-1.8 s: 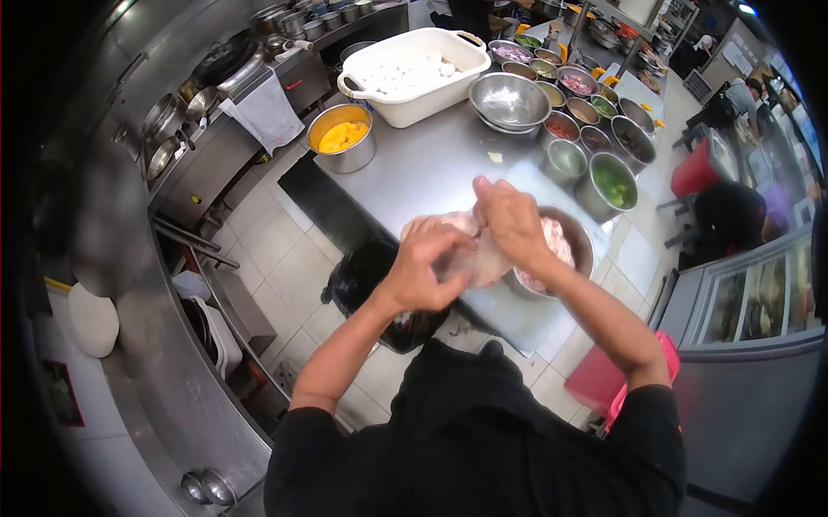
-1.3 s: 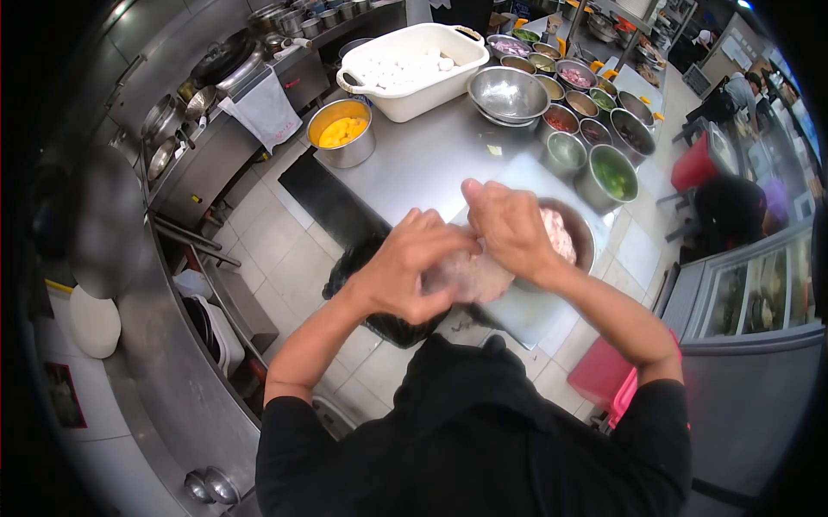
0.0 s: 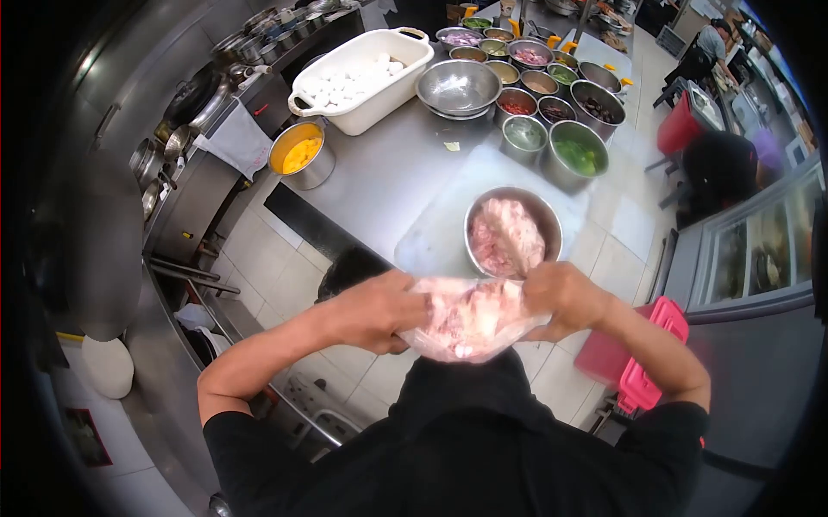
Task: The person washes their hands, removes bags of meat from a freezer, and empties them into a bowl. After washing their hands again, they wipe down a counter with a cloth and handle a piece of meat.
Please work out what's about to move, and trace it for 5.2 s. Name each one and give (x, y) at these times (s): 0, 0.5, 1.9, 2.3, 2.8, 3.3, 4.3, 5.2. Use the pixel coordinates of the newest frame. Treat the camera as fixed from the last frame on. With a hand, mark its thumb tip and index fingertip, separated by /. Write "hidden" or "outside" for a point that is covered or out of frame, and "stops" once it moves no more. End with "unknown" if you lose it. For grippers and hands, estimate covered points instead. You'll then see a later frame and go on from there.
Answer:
clear plastic bag of raw meat: (468, 318) (540, 224) (541, 223) (528, 228) (557, 234) (560, 212) (323, 491) hidden
left hand: (405, 339)/(412, 321) (497, 217)/(505, 222) (506, 238)/(494, 242) (498, 239)/(483, 245) (534, 211)/(524, 218) (552, 175)/(536, 185) (292, 509)/(286, 506) outside
right hand: (529, 333)/(544, 311) (557, 213)/(560, 223) (549, 191)/(548, 199) (528, 234)/(542, 209) (542, 250)/(548, 250) (554, 232)/(555, 225) (327, 472)/(322, 463) outside

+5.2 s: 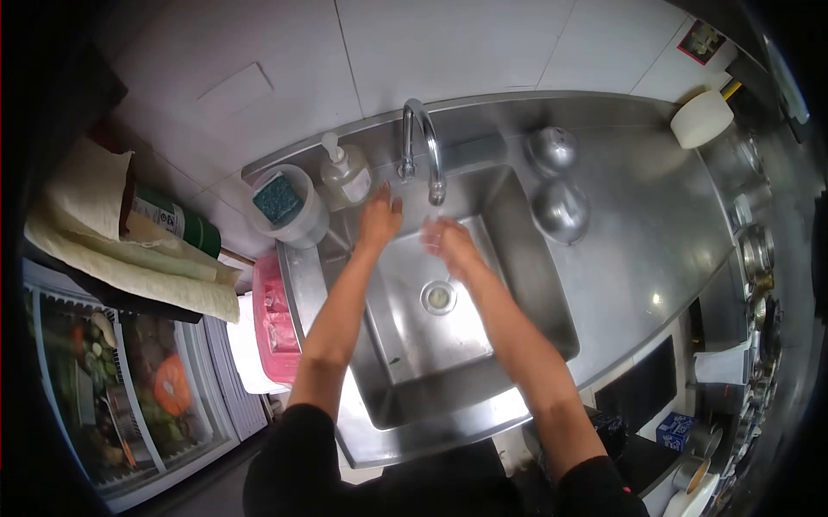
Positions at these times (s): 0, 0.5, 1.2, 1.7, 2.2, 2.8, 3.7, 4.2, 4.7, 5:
chrome faucet handle: (405, 172) (405, 171) (405, 171) (402, 181) (456, 202) hidden hidden hidden hidden hidden
left hand: (397, 194)/(387, 184) (429, 200)/(449, 201) (429, 219)/(439, 215) (380, 183)/(383, 181) (485, 263)/(486, 255) outside outside outside outside outside
right hand: (427, 220)/(426, 220) (412, 207)/(426, 203) (433, 198)/(432, 202) (460, 271)/(457, 267) (532, 376)/(516, 368) outside outside outside outside outside

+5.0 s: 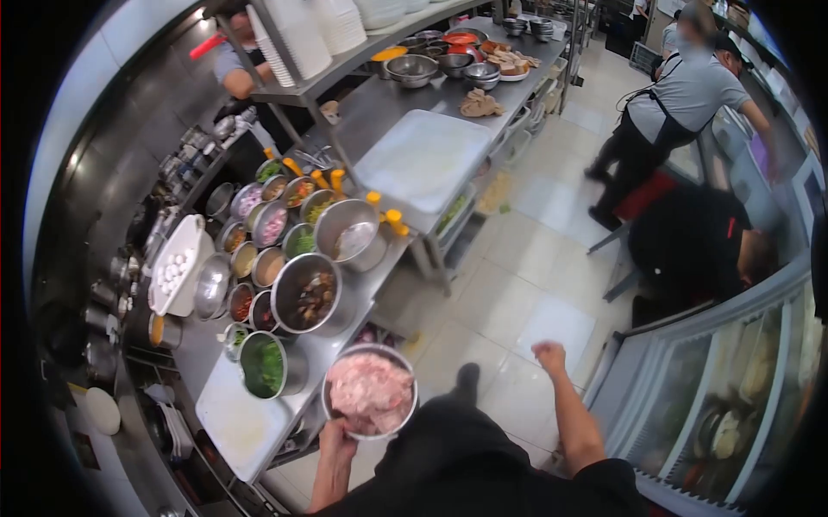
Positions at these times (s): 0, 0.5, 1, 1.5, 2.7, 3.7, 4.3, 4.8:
steel bowl of raw meat: (370, 392) (480, 239) (528, 152) (564, 84) (594, 34) (577, 16) stops
left hand: (350, 426)/(349, 410) (453, 264)/(451, 260) (511, 165)/(507, 163) (549, 88)/(547, 88) (585, 36)/(584, 36) (575, 19)/(574, 19) (583, 50)/(583, 53) (581, 60)/(580, 69)
right hand: (534, 349)/(536, 353) (585, 417)/(581, 430) (606, 200)/(608, 206) (596, 105)/(595, 118) (601, 40)/(597, 43) (583, 18)/(580, 19) (591, 47)/(591, 50) (578, 51)/(578, 54)

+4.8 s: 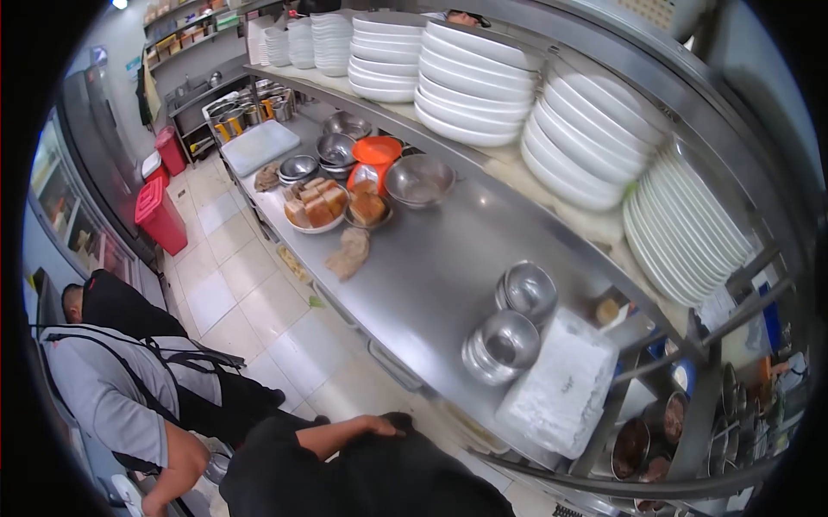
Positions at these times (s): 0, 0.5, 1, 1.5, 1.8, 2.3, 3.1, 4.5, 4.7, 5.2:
small piece of cooked meat: hidden hidden hidden hidden hidden (254, 31) (258, 26) hidden hidden (228, 93)
left hand: (406, 436)/(400, 432) (367, 413)/(358, 412) (308, 368)/(302, 370) (258, 218)/(252, 216) (263, 173)/(259, 164) (265, 168)/(270, 163) (258, 175)/(268, 170) (264, 175)/(269, 166) (267, 176)/(272, 168) (271, 173)/(275, 165)
right hand: (452, 452)/(454, 453) (427, 431)/(432, 431) (296, 322)/(299, 312) (262, 237)/(267, 239) (248, 180)/(251, 179) (261, 39)/(261, 35) (265, 27)/(272, 23) (204, 84)/(206, 85) (205, 85)/(207, 85) (226, 92)/(232, 94)

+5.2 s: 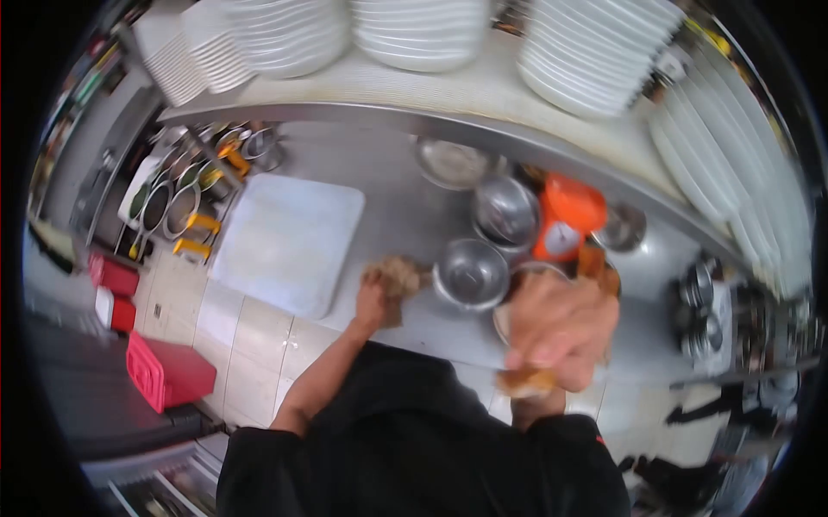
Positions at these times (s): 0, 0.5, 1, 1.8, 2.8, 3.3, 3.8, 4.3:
brown wiping cloth: (395, 278) (307, 242) (303, 201) (409, 205) (369, 272) stops
small piece of cooked meat: (527, 381) (512, 288) (456, 306) (421, 435) (416, 503) (413, 493) (389, 467) hidden
left hand: (394, 293)/(390, 275) (277, 231)/(268, 224) (314, 197)/(303, 183) (399, 225)/(412, 202) (365, 331)/(368, 316) (320, 387)/(317, 379) (261, 373)/(256, 374) (239, 354)/(238, 361)
right hand: (543, 398)/(535, 366) (515, 296)/(525, 278) (454, 311)/(470, 304) (420, 433)/(430, 434) (417, 507)/(430, 504) (413, 496)/(425, 493) (391, 467)/(399, 464) (338, 394)/(345, 393)

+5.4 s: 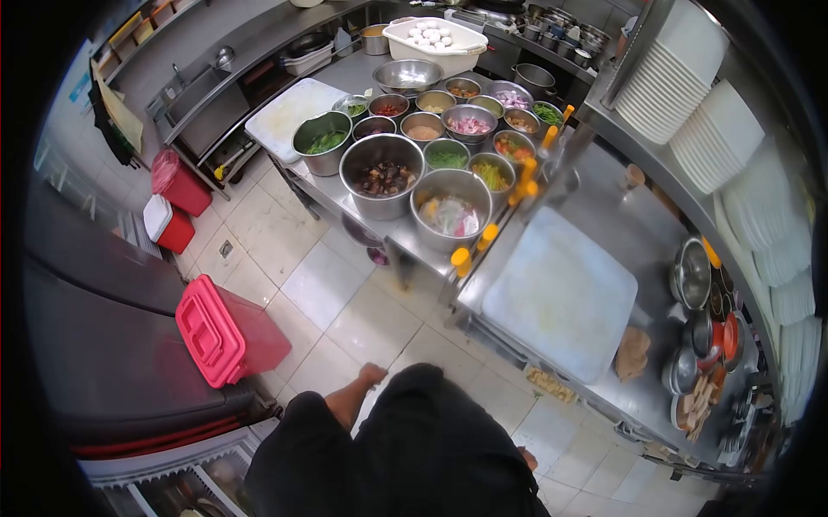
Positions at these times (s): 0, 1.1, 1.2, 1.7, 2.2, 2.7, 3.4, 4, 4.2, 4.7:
left hand: (387, 377)/(380, 379) (379, 377)/(381, 373) (378, 382)/(380, 376) (377, 379)/(375, 381) (351, 314)/(354, 308) (357, 275)/(360, 276) (345, 296)/(348, 291) (350, 275)/(349, 279) (350, 276)/(349, 279) (341, 282)/(347, 279)
right hand: (517, 449)/(515, 455) (507, 440)/(508, 447) (512, 431)/(511, 439) (517, 396)/(521, 401) (488, 384)/(490, 394) (460, 394)/(462, 403) (450, 388)/(450, 397) (440, 377)/(439, 379) (440, 377)/(438, 378) (450, 367)/(451, 371)

